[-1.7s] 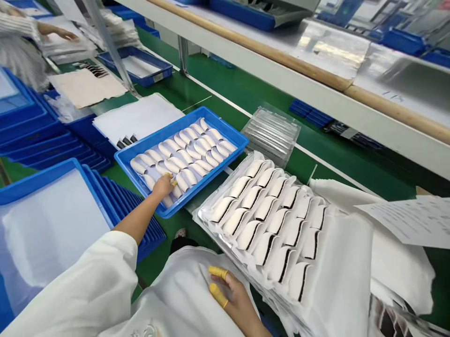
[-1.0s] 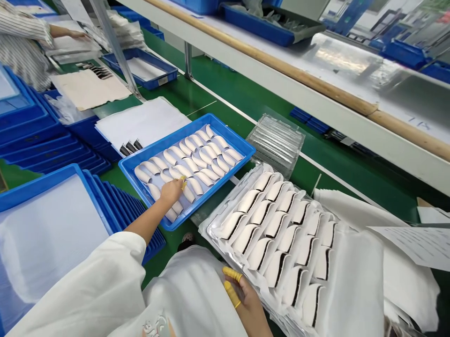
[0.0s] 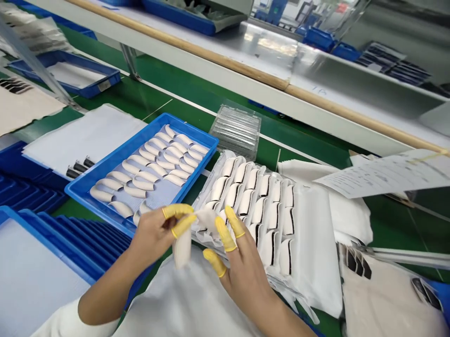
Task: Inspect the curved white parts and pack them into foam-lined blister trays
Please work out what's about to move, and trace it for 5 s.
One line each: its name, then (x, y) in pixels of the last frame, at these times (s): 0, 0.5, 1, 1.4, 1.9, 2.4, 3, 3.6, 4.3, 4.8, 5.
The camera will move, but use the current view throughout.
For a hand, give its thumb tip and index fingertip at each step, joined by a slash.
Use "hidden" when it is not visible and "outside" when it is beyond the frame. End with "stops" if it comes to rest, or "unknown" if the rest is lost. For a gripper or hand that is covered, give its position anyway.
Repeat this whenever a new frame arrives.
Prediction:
curved white shell pair: (190, 239) (248, 262) (251, 270) (253, 269) (259, 269) (265, 272) (265, 264) (271, 267) (267, 270) (274, 271) (276, 280)
left hand: (185, 213)/(185, 210) (238, 242)/(236, 228) (256, 247)/(246, 242) (252, 245)/(252, 235) (269, 231)/(255, 231) (276, 234)/(258, 239) (278, 233)/(256, 235) (275, 235)/(259, 238) (267, 235)/(260, 241) (280, 232)/(266, 228) (276, 230)/(262, 226)
right hand: (213, 249)/(220, 219) (255, 267)/(254, 233) (259, 285)/(242, 246) (257, 293)/(243, 245) (265, 326)/(260, 242) (265, 320)/(264, 248) (266, 298)/(263, 242) outside outside (292, 274)/(252, 266) (300, 294)/(256, 282)

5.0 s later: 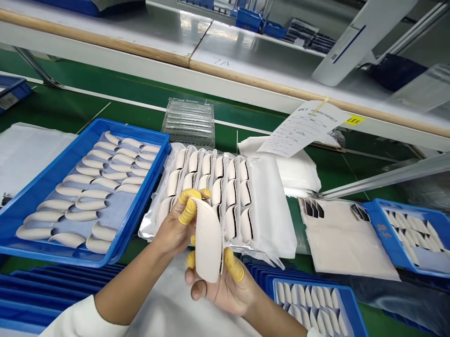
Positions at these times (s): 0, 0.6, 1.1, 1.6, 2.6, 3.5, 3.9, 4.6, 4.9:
curved white shell pair: (208, 240) (209, 228) (215, 217) (217, 222) (222, 236) (277, 243) (273, 205) (252, 179) (252, 181)
left hand: (196, 195)/(200, 198) (210, 218)/(211, 186) (208, 232)/(203, 194) (209, 225)/(206, 192) (205, 238)/(228, 217) (255, 212)/(244, 207) (271, 180)/(262, 182) (252, 168)/(252, 169) (254, 166)/(253, 168)
right hand: (227, 243)/(195, 249) (223, 248)/(206, 256) (215, 251)/(220, 211) (209, 253)/(221, 211) (216, 282)/(230, 247) (279, 250)/(266, 268) (280, 226)/(264, 218) (253, 238)/(249, 237) (253, 238)/(248, 235)

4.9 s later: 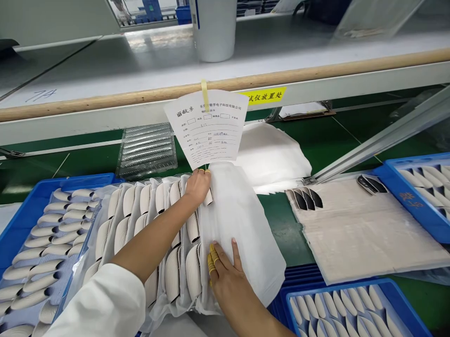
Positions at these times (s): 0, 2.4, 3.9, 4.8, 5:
curved white shell pair: hidden (72, 264) (61, 324) (61, 329) (63, 328)
left hand: (202, 177)/(206, 177) (69, 244)/(67, 245) (58, 288)/(75, 271) (81, 268)/(94, 270) (82, 270)/(100, 271)
right hand: (212, 273)/(209, 269) (118, 312)/(118, 294) outside/(88, 279) outside/(83, 287) outside/(77, 296)

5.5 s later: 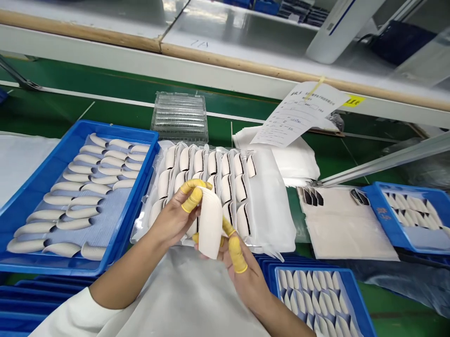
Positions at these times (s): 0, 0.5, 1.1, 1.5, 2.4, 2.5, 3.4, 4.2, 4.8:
curved white shell pair: (210, 223) (214, 233) (221, 218) (220, 215) (228, 224) (230, 219) (276, 219) (261, 223) (254, 198)
left hand: (203, 187)/(204, 186) (202, 188)/(214, 190) (211, 226)/(206, 185) (213, 216)/(206, 186) (217, 232)/(217, 192) (224, 235)/(211, 188) (278, 199)/(265, 199) (273, 194)/(257, 193) (259, 182)/(254, 183)
right hand: (232, 236)/(206, 219) (231, 255)/(205, 247) (218, 251)/(227, 208) (214, 241)/(224, 212) (223, 255)/(230, 226) (227, 248)/(240, 215) (310, 234)/(266, 217) (276, 234)/(253, 208) (264, 219)/(264, 205)

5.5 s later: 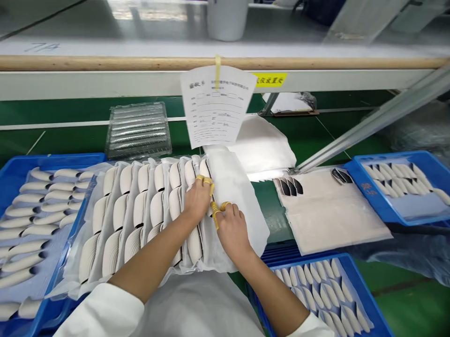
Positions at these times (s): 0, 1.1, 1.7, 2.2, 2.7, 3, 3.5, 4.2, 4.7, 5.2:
curved white shell pair: (210, 201) (205, 193) stops
curved white shell pair: hidden hidden (17, 286) outside (76, 269) (102, 270) (101, 272) (109, 261) (90, 260) (90, 272)

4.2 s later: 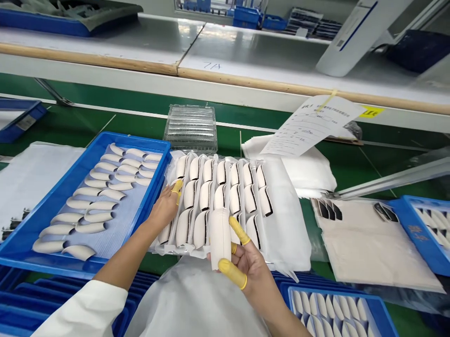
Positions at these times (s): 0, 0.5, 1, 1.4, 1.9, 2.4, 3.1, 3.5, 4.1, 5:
curved white shell pair: (220, 239) (219, 234) (220, 243) (222, 239) (222, 243) (222, 245) (218, 259) (230, 238) (229, 232) (224, 239)
left hand: (172, 196)/(182, 188) (214, 212)/(215, 201) (222, 214)/(222, 207) (228, 205)/(223, 201) (228, 210)/(222, 211) (218, 206)/(217, 202) (200, 210)/(199, 205) (211, 230)/(205, 191) (217, 228)/(210, 205) (211, 243)/(231, 227)
right hand: (217, 265)/(225, 214) (215, 262)/(226, 207) (209, 279)/(222, 213) (213, 294)/(230, 212) (213, 285)/(228, 215) (224, 305)/(225, 226) (239, 292)/(209, 282) (239, 274)/(236, 226) (230, 267)/(237, 230) (231, 269)/(230, 260)

